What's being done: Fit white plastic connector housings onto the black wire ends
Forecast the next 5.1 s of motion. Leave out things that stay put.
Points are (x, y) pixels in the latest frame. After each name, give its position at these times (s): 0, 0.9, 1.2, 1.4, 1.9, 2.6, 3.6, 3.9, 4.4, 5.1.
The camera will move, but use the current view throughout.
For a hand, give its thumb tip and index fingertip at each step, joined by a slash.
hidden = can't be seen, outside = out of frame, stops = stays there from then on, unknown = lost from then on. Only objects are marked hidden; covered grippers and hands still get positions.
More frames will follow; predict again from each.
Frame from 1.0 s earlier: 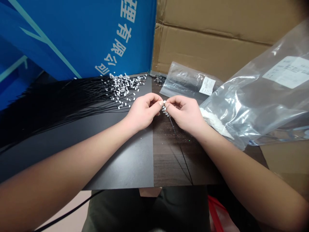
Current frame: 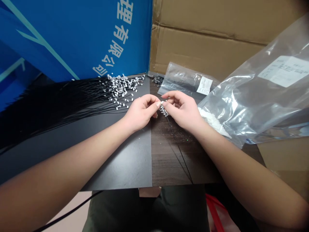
thin black wire: (177, 140) (161, 152) (156, 152) (154, 154) (152, 154) (150, 154) (131, 151) (129, 158) stops
left hand: (162, 104)/(160, 106) (168, 104)/(163, 106) (166, 104)/(160, 110) (164, 110)/(162, 114) (165, 110)/(162, 114) (162, 110)/(160, 115) (165, 113)/(164, 115) (172, 110)/(165, 115) (169, 111)/(163, 116) (163, 111)/(162, 115)
right hand: (163, 106)/(161, 101) (163, 102)/(161, 101) (160, 102)/(161, 104) (155, 107)/(167, 111) (159, 104)/(169, 115) (157, 104)/(168, 116) (178, 81)/(181, 102) (162, 97)/(174, 113) (159, 103)/(169, 116) (157, 105)/(169, 117)

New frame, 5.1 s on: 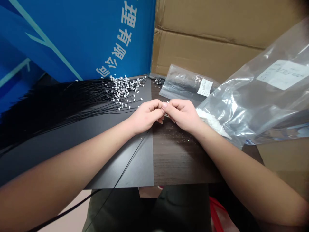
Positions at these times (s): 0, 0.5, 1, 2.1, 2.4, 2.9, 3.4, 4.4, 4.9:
thin black wire: (130, 159) (134, 140) (132, 151) (132, 135) (138, 128) (124, 159) (123, 160) (131, 137) (145, 121)
right hand: (159, 105)/(170, 118) (181, 82)/(187, 101) (167, 96)/(176, 112) (176, 86)/(183, 105) (186, 77)/(192, 96) (160, 106)/(168, 117) (160, 107)/(164, 117) (176, 89)/(185, 106) (202, 67)/(200, 91)

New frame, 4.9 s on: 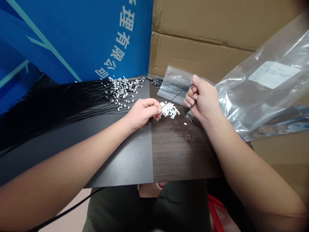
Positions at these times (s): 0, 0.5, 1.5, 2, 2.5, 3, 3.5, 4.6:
thin black wire: (144, 121) (125, 156) (124, 150) (136, 130) (145, 121) (154, 113) (171, 122) (167, 134)
left hand: (161, 112)/(160, 114) (166, 110)/(164, 114) (164, 111)/(162, 113) (163, 111)/(162, 114) (162, 111)/(161, 113) (164, 108)/(160, 111) (178, 132)/(175, 136) (169, 104)/(164, 110)
right hand: (196, 69)/(196, 91) (164, 96)/(171, 111) (165, 94)/(174, 110) (179, 80)/(188, 97) (192, 71)/(193, 91) (199, 68)/(191, 89) (182, 77)/(178, 95) (166, 95)/(160, 103)

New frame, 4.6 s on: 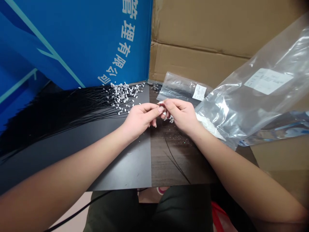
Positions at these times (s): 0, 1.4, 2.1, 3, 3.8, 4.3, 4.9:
thin black wire: (166, 139) (85, 102) hidden hidden hidden hidden hidden
small white connector housing: (161, 103) (136, 85) hidden hidden hidden hidden hidden
thin black wire: hidden hidden hidden hidden (162, 88) (168, 93) (190, 112)
left hand: (167, 109)/(163, 115) (136, 86)/(129, 90) (128, 95)/(129, 86) (182, 160)/(172, 155) (183, 158)/(173, 154) (185, 150)/(174, 145) (218, 132)/(215, 140)
right hand: (164, 101)/(159, 108) (171, 97)/(171, 99) (173, 96)/(173, 98) (155, 94)/(155, 93) (153, 81)/(155, 82) unknown

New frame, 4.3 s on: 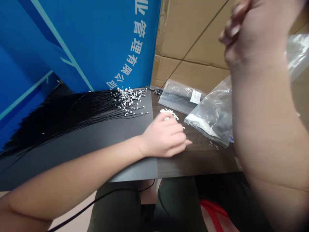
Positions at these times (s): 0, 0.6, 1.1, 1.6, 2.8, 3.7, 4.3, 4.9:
thin black wire: (170, 96) (191, 108) (166, 147) (180, 136) (184, 133) (183, 136) (182, 135) (180, 135)
left hand: (187, 141)/(177, 139) (212, 120)/(210, 128) (173, 129)/(182, 137) (162, 101)/(161, 103) (167, 113)/(164, 115) (164, 105)/(159, 104) (166, 108)/(162, 106) (168, 106)/(165, 109)

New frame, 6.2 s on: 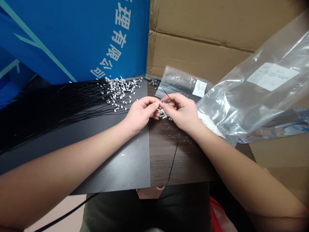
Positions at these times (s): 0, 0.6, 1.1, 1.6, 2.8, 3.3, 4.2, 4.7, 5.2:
thin black wire: (179, 137) (179, 137) (179, 137) (179, 136) (182, 135) (177, 136) (178, 138) (182, 142) (185, 144)
left hand: (162, 103)/(161, 105) (163, 102)/(160, 107) (163, 102)/(160, 107) (160, 103)/(160, 107) (157, 102)/(157, 105) (159, 102)/(159, 106) (157, 101)/(157, 104) (156, 101)/(156, 103) (154, 100)/(155, 102)
right hand: (162, 105)/(162, 104) (160, 107)/(162, 106) (161, 107)/(160, 104) (160, 108)/(160, 105) (164, 97)/(162, 102) (160, 104)/(160, 104) (167, 93)/(163, 98) (162, 98)/(160, 102) (160, 101)/(160, 106)

